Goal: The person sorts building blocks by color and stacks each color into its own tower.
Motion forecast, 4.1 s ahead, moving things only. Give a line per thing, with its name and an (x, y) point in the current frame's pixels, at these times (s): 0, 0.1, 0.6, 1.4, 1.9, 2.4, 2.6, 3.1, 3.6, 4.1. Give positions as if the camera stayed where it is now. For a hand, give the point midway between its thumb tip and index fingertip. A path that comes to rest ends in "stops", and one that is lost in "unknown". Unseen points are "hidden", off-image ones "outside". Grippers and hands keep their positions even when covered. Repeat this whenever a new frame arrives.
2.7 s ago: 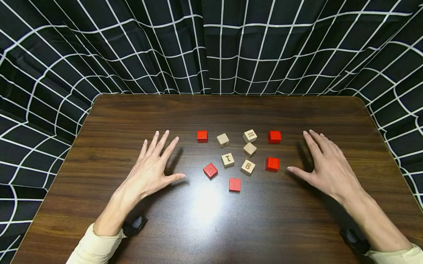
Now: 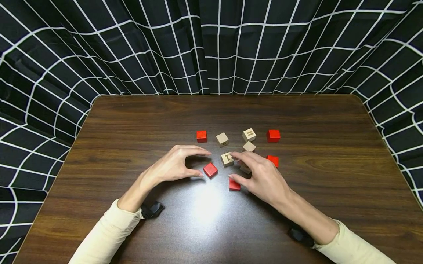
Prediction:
red wooden block: (210, 170) (210, 170) (210, 170) (210, 170) (210, 171) (211, 172) (212, 172) (210, 173) (203, 171) (195, 172)
left hand: (211, 166) (211, 166) (213, 166) (213, 166) (212, 170) (213, 172) (213, 172) (210, 172) (203, 173) (194, 173)
right hand: (234, 166) (233, 167) (227, 170) (223, 172) (221, 174) (220, 175) (220, 176) (217, 175) (211, 173) (203, 173)

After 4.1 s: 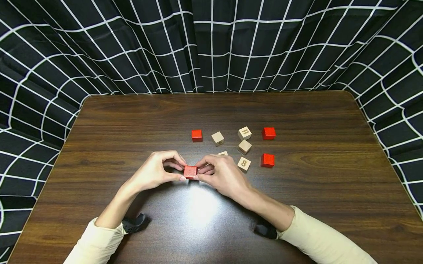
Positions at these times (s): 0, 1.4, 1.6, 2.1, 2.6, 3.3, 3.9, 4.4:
red wooden block: (190, 172) (176, 175) (176, 176) stops
left hand: (189, 174) (176, 178) (175, 178) stops
right hand: (199, 173) (184, 178) (184, 179) (183, 181) (184, 180) (192, 174) (208, 168) (217, 167)

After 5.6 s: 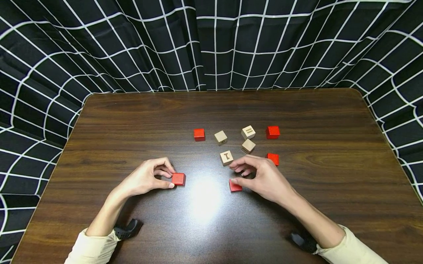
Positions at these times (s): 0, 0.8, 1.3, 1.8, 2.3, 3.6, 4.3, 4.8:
red wooden block: (236, 185) (236, 185) (236, 185) (236, 185) (232, 184) (211, 174) (202, 176) (198, 176)
right hand: (235, 175) (239, 182) (241, 185) (241, 186) (237, 186) (216, 176) (208, 176) (204, 177)

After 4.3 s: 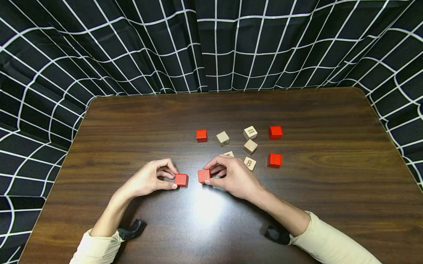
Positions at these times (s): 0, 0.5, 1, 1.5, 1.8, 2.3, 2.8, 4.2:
red wooden block: (204, 176) (200, 176) (196, 178) (193, 179) stops
right hand: (210, 177) (206, 178) (202, 179) (199, 181) (198, 182) (197, 182) (195, 182) (208, 165)

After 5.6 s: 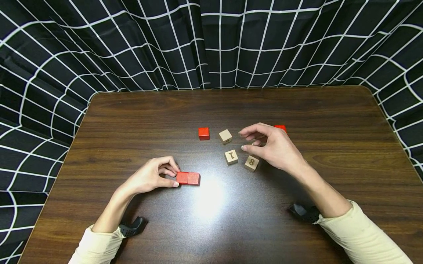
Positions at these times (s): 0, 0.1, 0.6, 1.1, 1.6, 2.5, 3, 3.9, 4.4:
red wooden block: (278, 160) (278, 160) (278, 160) (278, 160) (278, 160) (278, 159) (278, 158) (269, 152) (257, 153)
right hand: (246, 141) (248, 141) (265, 142) (278, 145) (280, 150) (281, 159) (281, 158) (272, 153) (261, 154)

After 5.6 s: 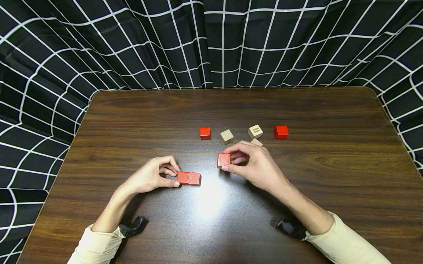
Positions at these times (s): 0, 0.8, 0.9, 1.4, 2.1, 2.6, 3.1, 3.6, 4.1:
red wooden block: (224, 160) (205, 164) (204, 165) (196, 167) (187, 169) (183, 173) stops
right hand: (228, 162) (210, 166) (208, 167) (200, 169) (192, 171) (186, 176) stops

